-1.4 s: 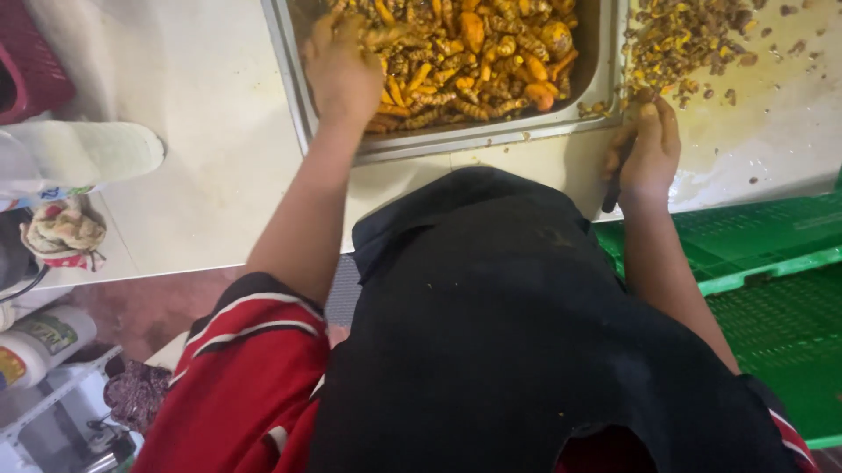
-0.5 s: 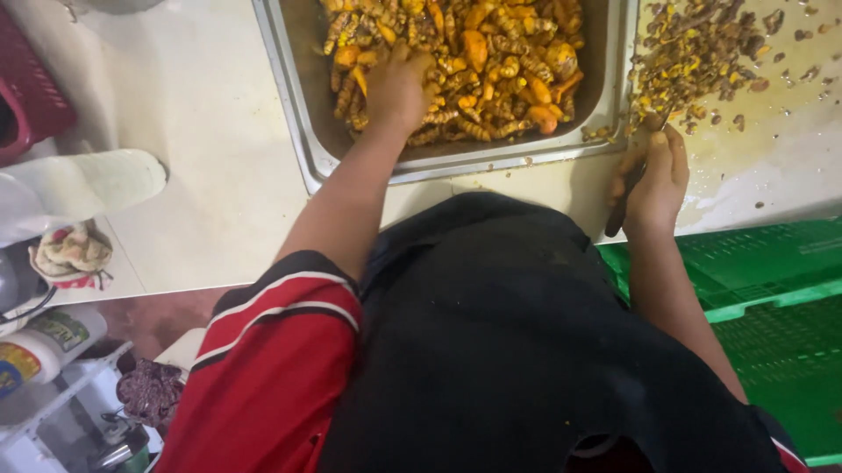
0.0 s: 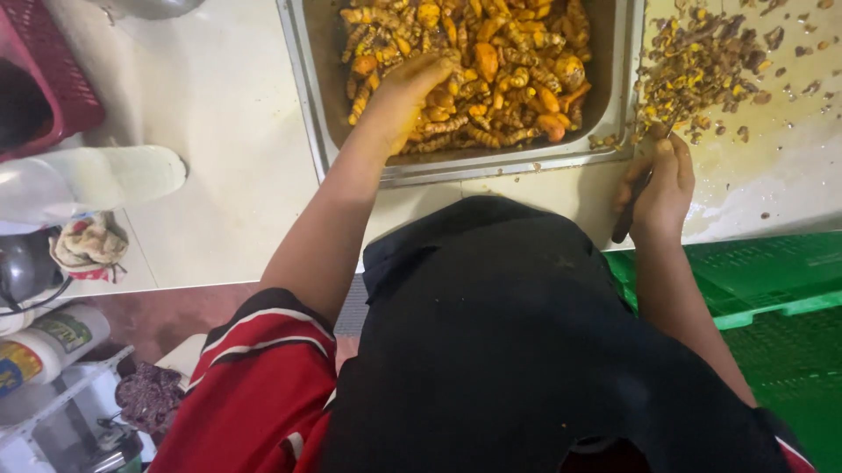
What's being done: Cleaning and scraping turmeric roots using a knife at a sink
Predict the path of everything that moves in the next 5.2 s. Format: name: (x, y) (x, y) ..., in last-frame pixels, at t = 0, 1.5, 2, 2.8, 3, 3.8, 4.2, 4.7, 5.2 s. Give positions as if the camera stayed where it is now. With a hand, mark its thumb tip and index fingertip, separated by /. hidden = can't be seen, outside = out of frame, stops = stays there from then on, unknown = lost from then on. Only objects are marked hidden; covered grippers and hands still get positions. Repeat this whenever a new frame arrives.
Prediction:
small dark-handled knife: (641, 181) (719, 116) (743, 92) (737, 95) (740, 92) (741, 92) (747, 66) (548, 146) (545, 138)
long knobby turmeric root: hidden hidden hidden (515, 73) (515, 73) (495, 53) (482, 98) (507, 144) (512, 146)
heap of turmeric roots: (467, 75) (473, 74) (481, 76) (469, 79) (471, 73) (468, 43) (466, 57) stops
left hand: (450, 66)/(458, 69) (424, 84)/(415, 94) (476, 3)/(466, 4) (488, 53)/(485, 63) (478, 55)/(488, 34) (486, 40)/(460, 35) (478, 84)/(516, 51) (502, 120)/(537, 91) (518, 121)/(526, 137)
right hand: (665, 145)/(650, 134) (706, 137)/(734, 94) (727, 101)/(756, 86) (716, 89)/(761, 73) (719, 86)/(759, 72) (739, 104)/(769, 77) (743, 91)/(745, 57) (555, 156)/(562, 93) (555, 155)/(555, 109)

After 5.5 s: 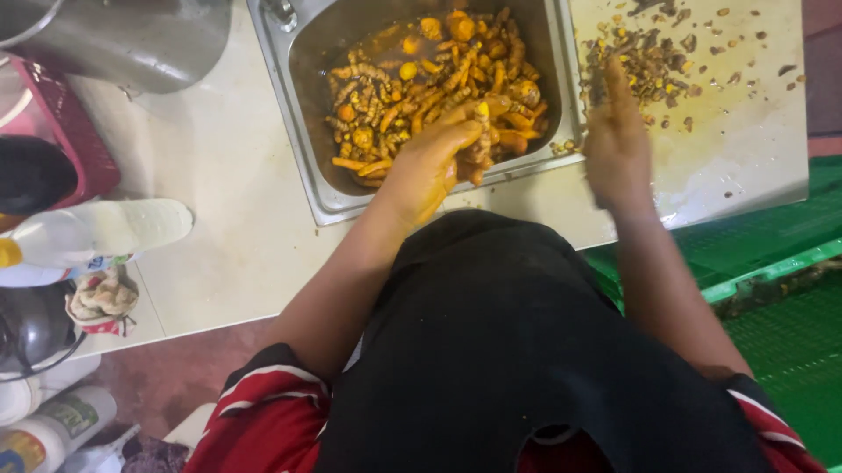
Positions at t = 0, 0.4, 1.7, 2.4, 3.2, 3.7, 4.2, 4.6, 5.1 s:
small dark-handled knife: (599, 116) (535, 146) (524, 157) (524, 172) (536, 155) (516, 155) (613, 134) (539, 168) (521, 161)
long knobby turmeric root: (480, 138) (485, 133) (485, 128) (484, 128) (498, 135) (497, 134) (492, 127) stops
left hand: (478, 126)/(488, 128) (480, 138)/(488, 97) (479, 132)/(480, 93) (475, 134)/(483, 102) (488, 138)/(499, 108) (486, 137)/(495, 109) stops
right hand: (601, 111)/(615, 52) (536, 172)/(520, 105) (533, 169)/(527, 121) (522, 184)/(518, 128) (542, 161)/(527, 116) (521, 160)/(513, 120) (609, 123)/(648, 51) (540, 182)/(528, 120) (522, 174)/(512, 137)

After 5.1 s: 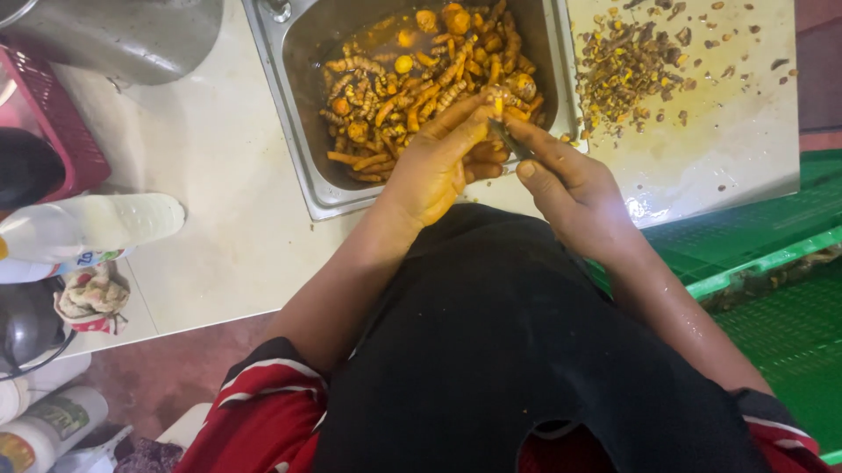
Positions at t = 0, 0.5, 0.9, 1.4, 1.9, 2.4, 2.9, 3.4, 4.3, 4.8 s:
small dark-handled knife: (521, 152) (540, 136) (619, 104) (528, 141) (539, 148) (603, 152) (677, 129) (691, 126) (671, 140) (683, 132)
long knobby turmeric root: (496, 117) (499, 130) (495, 121) (495, 136) (499, 124) (491, 117) hidden hidden hidden hidden
heap of turmeric roots: (429, 92) (429, 92) (429, 92) (429, 92) (429, 92) (429, 92) (439, 100) (437, 108) (436, 113) (433, 105)
left hand: (486, 116)/(491, 95) (491, 121)/(498, 103) (488, 121)/(508, 95) (499, 130)/(517, 126) (504, 135)/(515, 114) (489, 130)/(506, 96) (379, 77)/(378, 78) (481, 64)/(459, 51) (440, 21)/(430, 27) (494, 81)/(489, 81)
right hand: (522, 165)/(512, 127) (547, 129)/(547, 75) (607, 106)/(653, 34) (526, 158)/(525, 102) (537, 165)/(533, 111) (601, 111)/(637, 49) (675, 126)/(706, 100) (681, 125)/(690, 103) (670, 133)/(682, 112) (676, 128)/(683, 109)

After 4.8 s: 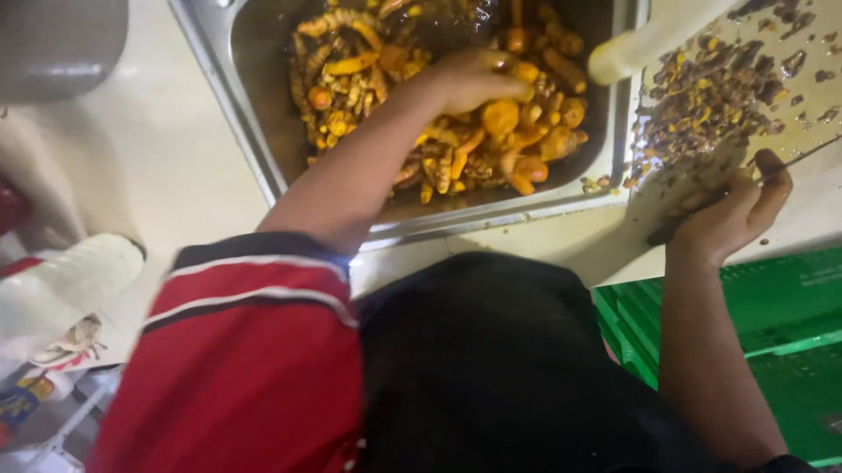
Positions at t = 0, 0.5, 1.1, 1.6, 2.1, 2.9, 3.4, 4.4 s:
small dark-handled knife: (747, 187) (732, 184) (755, 186) (730, 199) (736, 190) (738, 203) (716, 188) (750, 179)
heap of turmeric roots: (441, 105) (445, 107) (445, 99) (430, 131) (393, 92) (415, 117) (401, 141) (387, 145)
left hand: (525, 94)/(516, 73) (448, 57)/(391, 90) (547, 113)/(532, 109) (413, 165)/(367, 107) (512, 46)/(484, 38) (484, 202)/(484, 156) (341, 119)/(333, 91) (330, 157)/(326, 148)
right hand: (741, 180)/(757, 155) (745, 174)/(748, 155) (748, 182)/(764, 158) (742, 190)/(755, 165) (745, 183)/(757, 159) (758, 191)/(774, 167) (751, 169)/(750, 150) (740, 185)/(757, 156)

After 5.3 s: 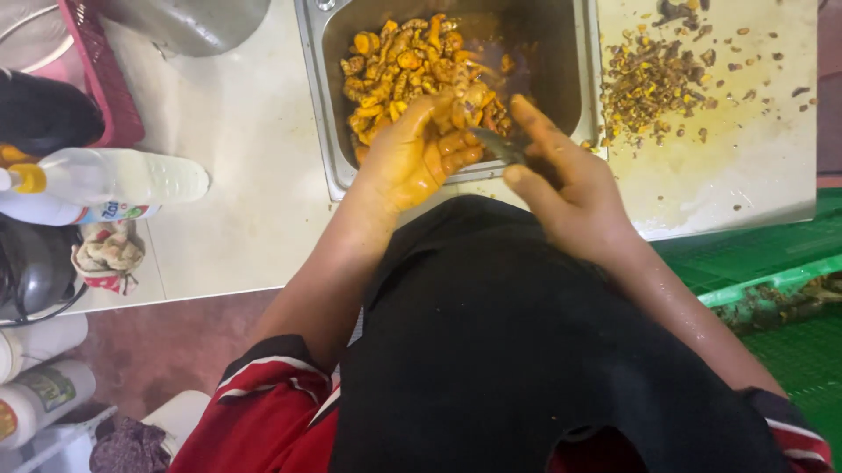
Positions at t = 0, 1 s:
small knobby turmeric root: (463, 106) (472, 124)
left hand: (444, 95)/(456, 105) (467, 104)/(486, 118)
right hand: (511, 173)/(519, 102) (507, 159)/(501, 108)

